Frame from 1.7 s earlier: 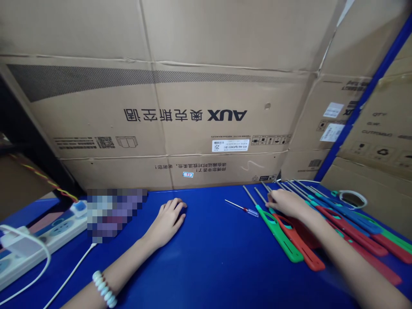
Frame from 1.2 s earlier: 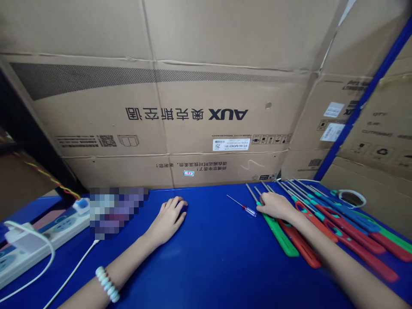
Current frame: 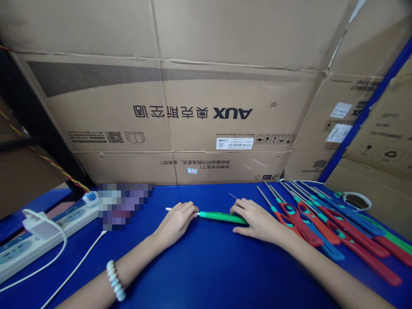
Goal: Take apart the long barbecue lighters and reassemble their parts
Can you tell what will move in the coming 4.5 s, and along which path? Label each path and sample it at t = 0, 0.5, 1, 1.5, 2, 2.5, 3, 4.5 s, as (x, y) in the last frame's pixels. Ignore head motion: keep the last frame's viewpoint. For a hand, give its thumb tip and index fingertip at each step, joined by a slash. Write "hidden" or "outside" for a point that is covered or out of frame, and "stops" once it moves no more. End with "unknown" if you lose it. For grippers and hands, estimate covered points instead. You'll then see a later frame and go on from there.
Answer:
green barbecue lighter: (220, 216) (214, 226) (216, 229) (212, 224) (215, 227) (225, 217) stops
small screwdriver: (233, 196) (233, 196) (233, 196) (233, 196) (233, 196) (233, 196) (233, 196) (246, 205)
left hand: (199, 212)/(199, 216) (208, 230)/(204, 224) (208, 230)/(200, 227) (206, 230)/(198, 226) (207, 231)/(199, 226) (188, 213)/(181, 213) (191, 218)/(183, 217) (194, 218)/(187, 214)
right hand: (234, 229)/(232, 218) (229, 228)/(211, 221) (226, 241)/(211, 227) (231, 226)/(213, 221) (227, 239)/(211, 225) (241, 226)/(227, 215) (241, 223)/(222, 215) (255, 209)/(257, 211)

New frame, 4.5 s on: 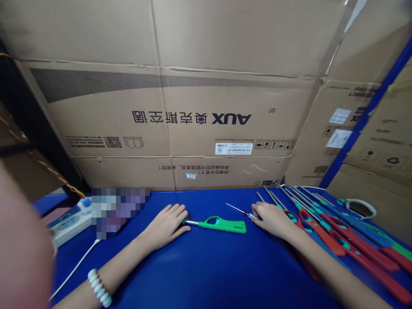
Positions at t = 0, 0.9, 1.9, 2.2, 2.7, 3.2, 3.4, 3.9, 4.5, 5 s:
green barbecue lighter: (221, 225) (220, 225) (217, 226) (213, 230) (209, 232) (211, 234) (210, 234) (213, 232) stops
small screwdriver: (246, 213) (251, 205) (244, 209) (237, 220) (235, 223) (236, 225) (236, 223) (234, 228) (234, 227) (238, 224)
left hand: (192, 227)/(185, 222) (192, 229)/(182, 225) (195, 234)/(189, 223) (211, 264)/(221, 234) (216, 276)/(228, 238) (215, 273)/(226, 242) (215, 270)/(226, 242) stops
right hand: (256, 217)/(257, 219) (252, 196)/(251, 195) (243, 208)/(244, 205) (239, 214)/(240, 213) (235, 221)/(237, 221) (233, 224)/(236, 225) (235, 221)/(233, 225) (236, 224)/(224, 222) (236, 221)/(234, 225) (238, 217)/(239, 217)

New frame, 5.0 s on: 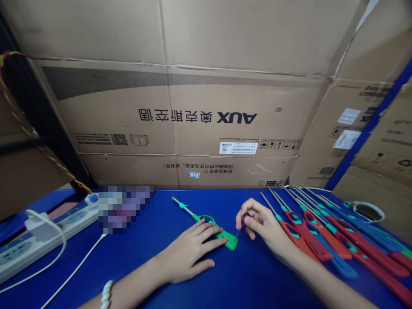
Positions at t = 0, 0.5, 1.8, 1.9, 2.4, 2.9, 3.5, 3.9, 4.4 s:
small screwdriver: (243, 223) (245, 225) (244, 224) (244, 222) (246, 221) (242, 222) (245, 218) (253, 210) (251, 208)
right hand: (243, 216)/(243, 217) (245, 214)/(246, 217) (245, 215)/(243, 217) (247, 208)/(237, 215) (253, 208)/(239, 210) (245, 213)/(241, 210) (250, 204)/(246, 208) (257, 224)/(250, 223) (237, 237)/(233, 238)

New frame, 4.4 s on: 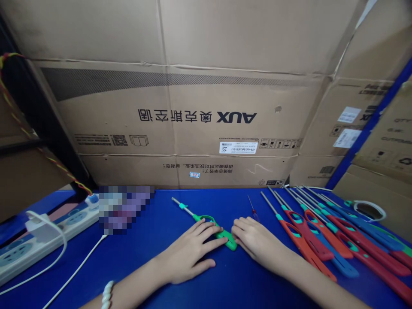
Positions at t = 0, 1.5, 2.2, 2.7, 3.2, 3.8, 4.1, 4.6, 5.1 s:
green barbecue lighter: (218, 232) (217, 233) (217, 232) (219, 233) (216, 230) (212, 230) (215, 234) (213, 236) (213, 241)
left hand: (217, 266)/(231, 241) (217, 266)/(230, 244) (217, 265)/(230, 243) (217, 266)/(231, 243) (216, 265)/(230, 241) (201, 220)/(207, 217) (211, 235)/(210, 238) (204, 236)/(205, 238) (210, 250)/(207, 247)
right hand: (238, 237)/(233, 238) (236, 236)/(230, 233) (237, 230)/(232, 229) (243, 212)/(241, 214) (246, 211)/(241, 211) (231, 238)/(228, 231) (234, 237)/(229, 234) (227, 244)/(225, 238) (227, 247)/(223, 238)

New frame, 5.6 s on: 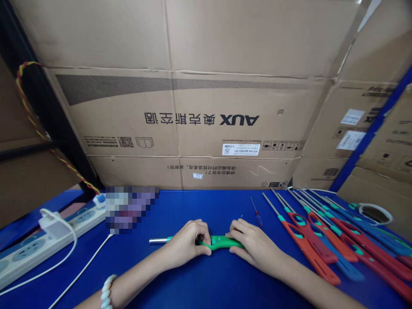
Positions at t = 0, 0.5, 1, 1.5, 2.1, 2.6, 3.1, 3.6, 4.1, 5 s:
teal lighter trigger: hidden hidden hidden hidden (212, 247) (212, 246) (212, 246) (212, 246) (206, 266) (199, 268)
metal nozzle tube with wired igniter: hidden hidden hidden hidden (189, 246) (149, 250) (149, 250) (163, 245) (159, 239) (192, 241)
left hand: (214, 256)/(210, 249) (212, 251)/(210, 251) (215, 255)/(211, 254) (211, 260)/(208, 251) (210, 224)/(207, 228) (204, 226)/(209, 223) (208, 233)/(214, 230) (207, 241)/(206, 245) (206, 256)/(204, 254) (194, 243)/(201, 243)
right hand: (230, 248)/(226, 241) (231, 248)/(227, 242) (232, 251)/(230, 243) (231, 252)/(228, 242) (232, 236)/(229, 221) (244, 215)/(242, 221) (220, 224)/(221, 227) (232, 247)/(230, 244) (234, 245)/(234, 244) (234, 242)/(232, 244)

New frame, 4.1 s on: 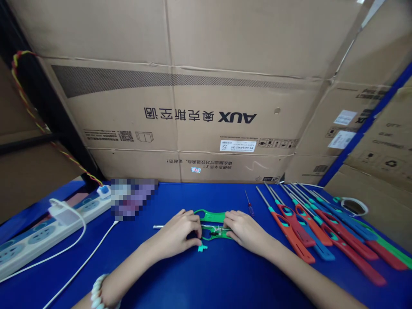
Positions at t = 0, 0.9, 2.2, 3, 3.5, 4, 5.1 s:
green barbecue lighter: (214, 233) (212, 233) (210, 226) (214, 226) (222, 226) stops
clear lighter fuel tank: (223, 229) (222, 228) (217, 226) (231, 206) (218, 225) (218, 223) (224, 214)
metal nozzle tube with wired igniter: (160, 227) (190, 228) (181, 230) (156, 228) (165, 228) stops
left hand: (202, 241)/(200, 239) (192, 230)/(198, 230) (197, 239)/(198, 236) (204, 227)/(203, 229) (213, 225)/(211, 239) (212, 223)/(204, 235) (219, 212)/(217, 222)
right hand: (227, 232)/(227, 231) (227, 230)/(226, 231) (221, 229)/(219, 229) (234, 208)/(232, 207) (222, 226)/(220, 227) (223, 225)/(216, 224) (227, 217)/(220, 216)

